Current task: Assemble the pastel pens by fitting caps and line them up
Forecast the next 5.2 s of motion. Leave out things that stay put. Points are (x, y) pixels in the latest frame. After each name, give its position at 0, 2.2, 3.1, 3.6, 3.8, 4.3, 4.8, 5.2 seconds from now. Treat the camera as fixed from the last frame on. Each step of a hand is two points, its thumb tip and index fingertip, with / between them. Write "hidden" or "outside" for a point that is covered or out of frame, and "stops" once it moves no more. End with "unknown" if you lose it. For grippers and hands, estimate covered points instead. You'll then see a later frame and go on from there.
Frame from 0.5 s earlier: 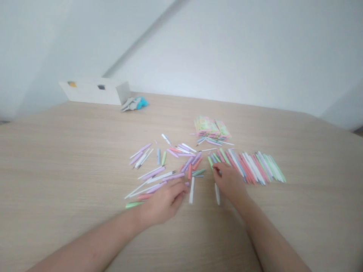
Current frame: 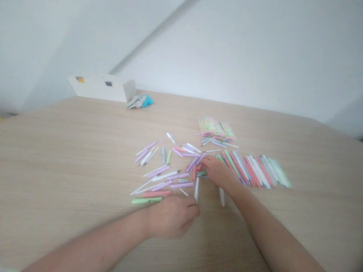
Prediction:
pink pen barrel: hidden (193, 174) (197, 180) (194, 198) (192, 189) (191, 221) (189, 230) (190, 231)
left hand: (190, 219)/(195, 219) (188, 175)/(191, 175) (197, 187)/(196, 195) (200, 196)/(200, 194) (193, 198)/(196, 193) (190, 224)/(204, 205) (187, 235)/(201, 236) (189, 236)/(180, 251)
right hand: (207, 166)/(199, 168) (210, 172)/(202, 166) (207, 169)/(203, 171) (197, 178)/(193, 183) (200, 175)/(195, 172) (203, 169)/(199, 169) (163, 179)/(157, 181) (148, 180)/(151, 183)

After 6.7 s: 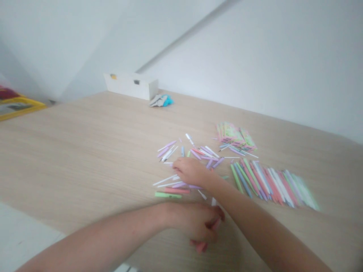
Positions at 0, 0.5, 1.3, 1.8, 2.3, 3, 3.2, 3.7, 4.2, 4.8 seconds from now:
pink pen barrel: (209, 235) (209, 235) (208, 186) (201, 170) (206, 173) (201, 172) (197, 168) stops
thin white pen refill: hidden hidden (224, 174) (221, 201) (218, 200) (215, 196) (210, 183) (211, 179) stops
left hand: (209, 238)/(203, 247) (208, 238)/(202, 249) (215, 179)/(214, 170) (200, 162)/(196, 153) (208, 171)/(202, 155) (206, 169)/(197, 158) (202, 167)/(194, 157) (200, 164)/(191, 156) (200, 163)/(193, 162) (201, 165)/(193, 162)
right hand: (177, 170)/(174, 172) (168, 179)/(170, 182) (222, 169)/(219, 171) (215, 195)/(218, 199) (211, 191)/(207, 189) (209, 184)/(207, 179) (214, 183)/(208, 181) (214, 186)/(214, 187) (217, 183)/(218, 192) (217, 182)/(217, 191)

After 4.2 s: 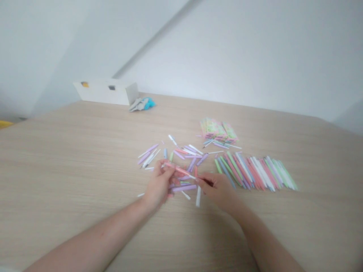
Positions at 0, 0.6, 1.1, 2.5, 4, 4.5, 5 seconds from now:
thin white pen refill: (193, 177) (194, 177) (195, 182) (202, 195) (191, 171) stops
left hand: (178, 163)/(172, 164) (179, 165)/(173, 163) (184, 170)/(176, 160) (173, 162)/(173, 153) (183, 174)/(180, 156) (180, 168)/(176, 153) (171, 159)/(170, 155)
right hand: (198, 181)/(200, 190) (198, 180)/(199, 189) (196, 184)/(201, 195) (212, 202)/(212, 205) (185, 181)/(183, 184) (187, 179)/(185, 182) (187, 183)/(184, 184)

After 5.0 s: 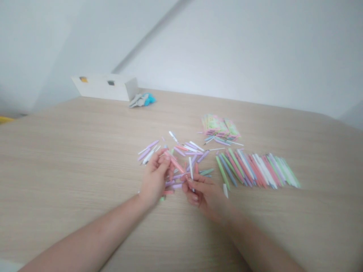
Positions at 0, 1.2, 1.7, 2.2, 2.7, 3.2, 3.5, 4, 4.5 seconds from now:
pink pen barrel: (175, 162) (178, 165) (180, 166) (181, 168) (177, 164) (180, 166) (183, 170) (178, 164) (179, 166)
thin white pen refill: (191, 171) (196, 169) (194, 168) (193, 168) (196, 183) (198, 187) (199, 192) (198, 185) (200, 188)
left hand: (172, 156)/(171, 151) (172, 157)/(171, 154) (174, 159)/(174, 157) (177, 160)/(177, 159) (175, 159)/(174, 162) (176, 158)/(176, 158) (181, 164)/(179, 160) (176, 159)/(173, 159) (179, 161)/(175, 161)
right hand: (188, 181)/(185, 182) (191, 185)/(185, 175) (188, 180)/(183, 175) (189, 179)/(184, 179) (194, 184)/(193, 197) (193, 186)/(191, 199) (191, 184)/(189, 196) (201, 176)/(195, 192) (197, 185)/(194, 186)

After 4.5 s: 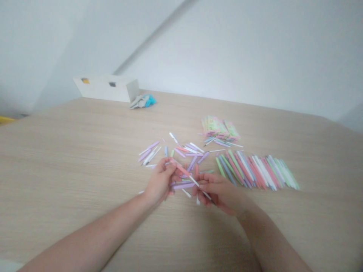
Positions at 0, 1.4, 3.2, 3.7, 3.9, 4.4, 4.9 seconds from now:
pink pen barrel: (179, 167) (179, 164) (157, 152) stops
thin white pen refill: (201, 189) (196, 173) (174, 150) stops
left hand: (179, 162)/(175, 162) (177, 160)/(173, 158) (151, 152)/(151, 151) stops
right hand: (198, 186)/(195, 186) (201, 170)/(201, 175) unknown

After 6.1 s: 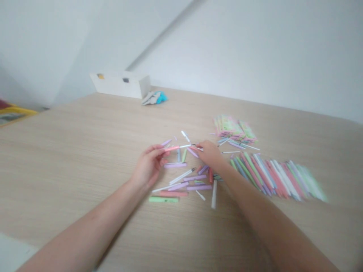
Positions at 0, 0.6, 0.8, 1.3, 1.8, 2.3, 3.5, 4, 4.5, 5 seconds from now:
pink pen barrel: (171, 149) (173, 150) (177, 153) (181, 157) (175, 148) (173, 146) stops
thin white pen refill: (187, 146) (189, 148) (193, 153) (198, 161) (189, 144) (186, 140) stops
short pink pen cap: (196, 147) (201, 145) (208, 165) (221, 175) (237, 177) (221, 187) (218, 185) (206, 159) (214, 175) (215, 168)
lavender pen cap: (206, 166) (206, 166) (206, 166) (206, 166) (206, 166) (206, 166) (206, 166) (202, 168) (202, 172) (203, 173)
left hand: (165, 150)/(164, 148) (167, 151)/(166, 148) (170, 153)/(169, 151) (175, 157)/(174, 154) (170, 153)/(168, 151) (167, 152)/(165, 150) stops
right hand: (195, 148)/(195, 149) (204, 150)/(202, 152) (208, 166)/(205, 167) (218, 178)/(213, 176) (226, 184)/(228, 186) (219, 190)/(212, 186) (218, 186)/(213, 173) (208, 161)/(204, 152) (214, 176)/(207, 165) (218, 169)/(208, 167)

